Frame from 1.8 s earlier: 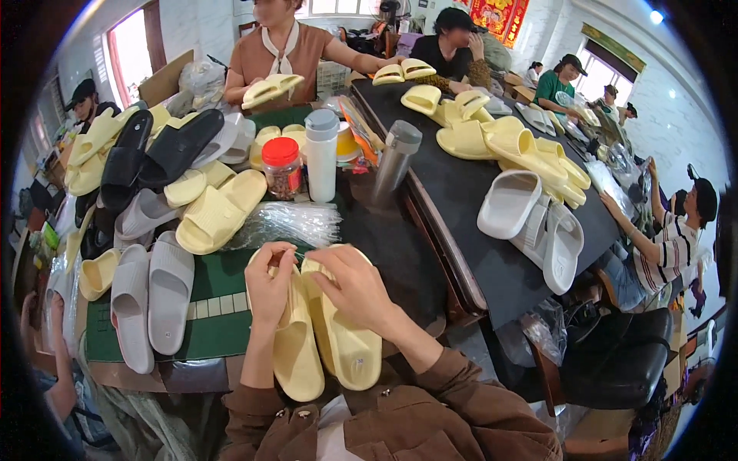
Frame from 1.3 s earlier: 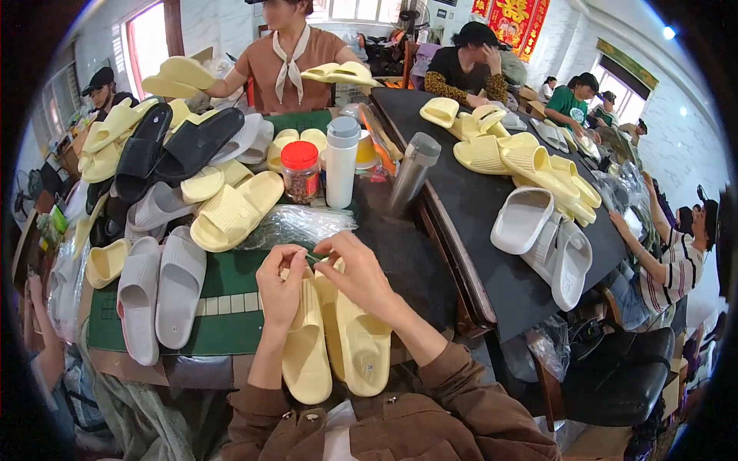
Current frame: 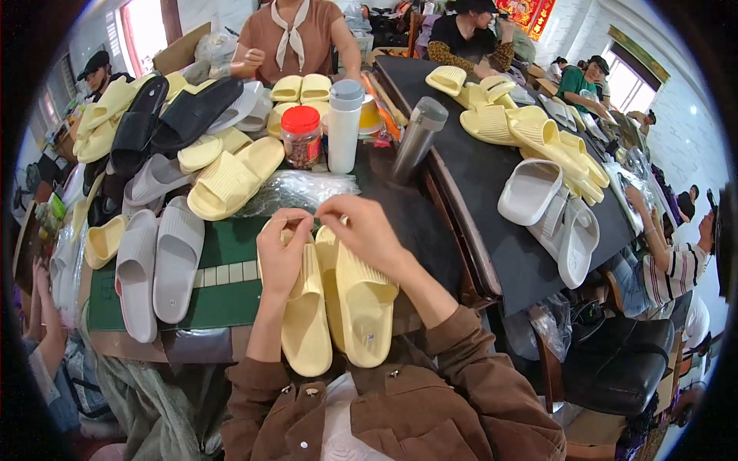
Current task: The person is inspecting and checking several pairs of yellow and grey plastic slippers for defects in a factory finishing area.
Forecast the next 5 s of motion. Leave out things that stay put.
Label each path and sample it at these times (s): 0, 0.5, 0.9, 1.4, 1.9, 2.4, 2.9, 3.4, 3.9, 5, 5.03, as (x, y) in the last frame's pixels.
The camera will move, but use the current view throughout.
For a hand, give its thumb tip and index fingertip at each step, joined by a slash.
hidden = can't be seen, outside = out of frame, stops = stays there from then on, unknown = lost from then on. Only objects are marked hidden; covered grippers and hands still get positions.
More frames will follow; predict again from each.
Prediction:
yellow ribbed slipper (left foot): (304, 309) (304, 308) (296, 291) (301, 289) (305, 291) (307, 292) (310, 297) (308, 299) (308, 301) (294, 282) (294, 282)
yellow ribbed slipper (right foot): (366, 297) (356, 274) (352, 278) (360, 289) (358, 287) (362, 287) (369, 285) stops
thin clear plastic tie: hidden hidden hidden hidden hidden hidden (343, 191) (365, 159) (422, 167) (446, 186) (446, 186)
left hand: (310, 221)/(308, 218) (302, 215)/(303, 213) (310, 191)/(311, 191) (322, 170)/(320, 165) (325, 179)/(324, 179) (325, 204)/(324, 189) (323, 215)/(325, 209) (314, 210)/(323, 203) (309, 204)/(320, 196) (313, 314)/(316, 294) (320, 326)/(322, 301)
right hand: (328, 217)/(326, 212) (365, 182)/(362, 183) (353, 195)/(349, 193) (330, 212)/(319, 207) (313, 200)/(309, 204) (332, 189)/(324, 198) (346, 164)/(338, 180) (409, 121)/(395, 129) (573, 162)/(556, 143) (404, 283)/(396, 240) (404, 281)/(396, 240)

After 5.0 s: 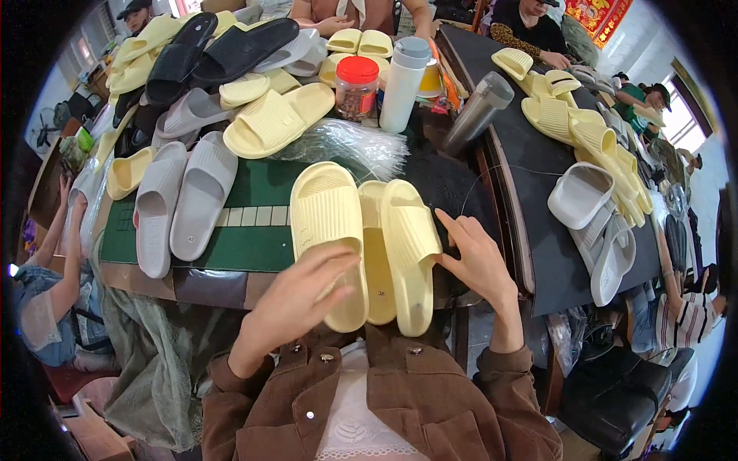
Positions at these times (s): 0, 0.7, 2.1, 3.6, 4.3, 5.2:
yellow ribbed slipper (left foot): (327, 236) (329, 237) (302, 230) (171, 178) (92, 199) (91, 225)
yellow ribbed slipper (right foot): (411, 254) (410, 255) (352, 255) (208, 204) (115, 198) (93, 182)
left hand: (346, 287)/(353, 261) (371, 282)/(350, 241) (348, 246)/(339, 235) (213, 197)/(208, 181) (94, 203)/(90, 198) (221, 224)/(211, 200)
right hand: (439, 256)/(440, 212) (437, 249)/(433, 203) (405, 253)/(410, 211) (383, 225)/(371, 212) (374, 234)/(365, 215) (374, 229)/(363, 213)

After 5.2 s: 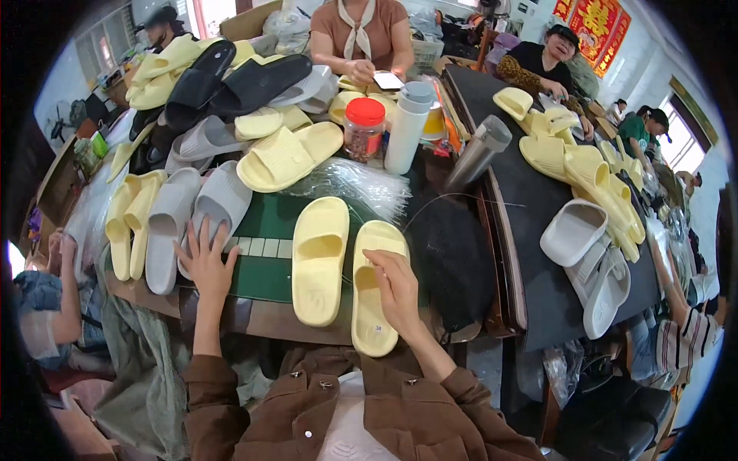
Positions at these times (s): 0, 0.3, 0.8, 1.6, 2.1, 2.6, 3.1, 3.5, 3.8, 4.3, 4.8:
yellow ribbed slipper (left foot): (319, 260) (319, 260) (319, 260) (319, 260) (322, 254) (321, 267) (324, 288) stops
grey ribbed slipper (right foot): (219, 211) (205, 207) (173, 200) (167, 212) stops
grey ribbed slipper (left foot): (168, 229) (156, 225) (135, 236) (133, 244) stops
left hand: (230, 246)/(222, 222) (207, 240)/(204, 219) (185, 232)/(177, 214) (311, 270)/(315, 242) (364, 260)/(351, 226) (369, 301)/(359, 254) (354, 217)/(356, 206) (362, 220)/(360, 219) (373, 218)/(371, 217) (364, 209)/(366, 208) (352, 210)/(357, 207)
right hand: (377, 263)/(368, 248) (381, 264)/(373, 249) (386, 263)/(375, 249) (395, 261)/(386, 241) (390, 264)/(382, 246) (384, 268)/(375, 252) (384, 270)/(374, 255) (382, 272)/(373, 255) stops

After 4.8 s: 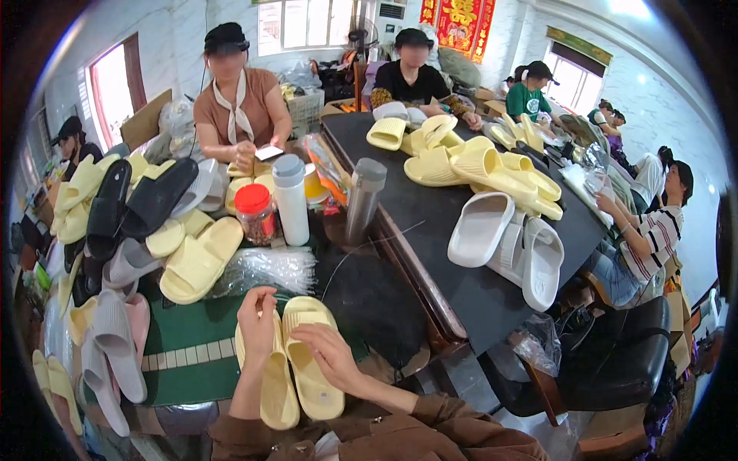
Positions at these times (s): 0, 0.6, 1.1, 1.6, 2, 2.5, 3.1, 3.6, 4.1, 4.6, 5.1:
light grey slipper (left foot): (480, 228) (480, 228) (480, 228) (480, 228) (480, 228) (480, 228) (480, 228) (480, 228) (480, 228) (480, 228) (508, 230)
light grey slipper (right foot): (542, 263) (542, 263) (542, 263) (542, 263) (542, 263) (542, 263) (542, 263) (542, 263) (539, 263) (553, 238) (550, 241)
thin clear plastic tie: (363, 248) (395, 285) hidden hidden hidden hidden hidden hidden hidden hidden hidden
left hand: (268, 296)/(272, 292) (272, 297)/(274, 291) (272, 297)/(275, 292) (275, 294)/(278, 290) stops
right hand: (310, 344)/(297, 333) (549, 368)/(548, 324) (359, 293)/(338, 288) (329, 329)/(312, 321) (328, 326)/(314, 329) (324, 325)/(307, 320) (339, 327)/(314, 323) (532, 249)/(529, 236) (537, 223)/(538, 218) (493, 201)/(520, 213) (519, 206)/(530, 204)

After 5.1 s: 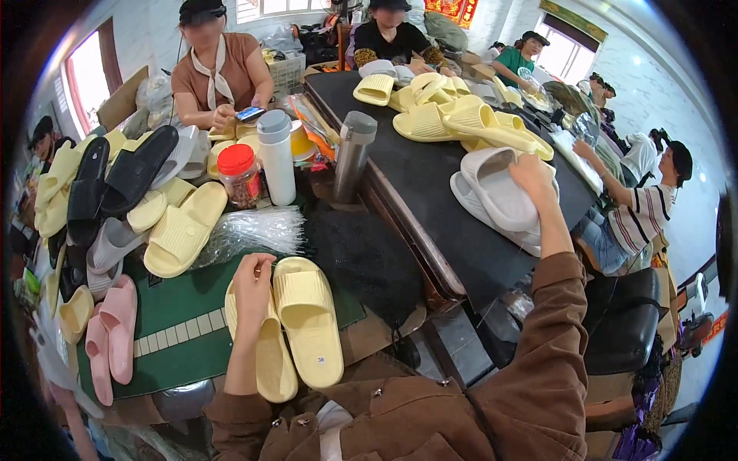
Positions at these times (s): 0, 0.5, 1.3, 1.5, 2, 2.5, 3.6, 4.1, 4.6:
yellow ribbed slipper (left foot): (270, 343) (270, 343) (256, 324) (254, 328) (251, 326) (254, 326) (255, 332) (234, 335) (152, 342)
yellow ribbed slipper (right foot): (308, 322) (308, 322) (308, 322) (308, 322) (306, 322) (308, 322) (302, 319) (278, 326) (193, 320)
light grey slipper (left foot): (502, 188) (513, 219) (526, 219) (479, 222) (427, 251) (421, 262) (372, 281) (306, 294) (261, 302)
light grey slipper (right foot): (542, 202) (552, 196) (579, 182) (538, 182) (475, 206) (466, 208) (403, 222) (331, 221) (281, 243)
left hand: (268, 262)/(271, 259) (266, 271)/(264, 256) (270, 354)/(270, 335) (275, 359)/(271, 334) (297, 360)/(283, 326) (304, 350)/(288, 317) (310, 333)/(286, 312) (291, 333)/(263, 312) (203, 333)/(179, 314)
right hand: (511, 165)/(521, 164) (530, 185)/(536, 192) (562, 205)/(568, 194) (519, 215)/(525, 190) (448, 231)/(450, 203) (443, 236)/(443, 216) (416, 254)/(426, 254) (364, 266)/(366, 261) (301, 280)/(299, 271)

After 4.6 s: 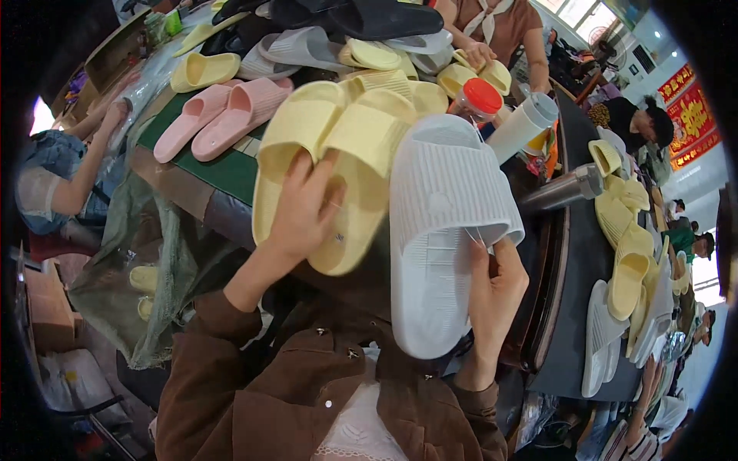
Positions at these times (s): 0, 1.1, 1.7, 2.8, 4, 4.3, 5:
yellow ribbed slipper (left foot): (291, 156) (182, 99) (107, 118) (107, 118) (107, 118) (107, 118) hidden
yellow ribbed slipper (right foot): (359, 179) (216, 102) (116, 132) (116, 132) (116, 132) (116, 132) hidden
light grey slipper (left foot): (444, 230) (368, 235) (369, 240) (377, 253) stops
light grey slipper (right foot): (504, 207) (437, 250) (427, 251) (432, 278) stops
left hand: (338, 193)/(333, 157) (192, 108)/(197, 83) (376, 199)/(380, 176) (419, 238)/(418, 202) (446, 187)/(446, 185) stops
right hand: (479, 245)/(484, 237) (474, 263)/(479, 244) (458, 268)/(466, 257) (443, 181)/(444, 179) (459, 196)/(456, 194) (458, 195)/(457, 187) (462, 194)/(458, 195)

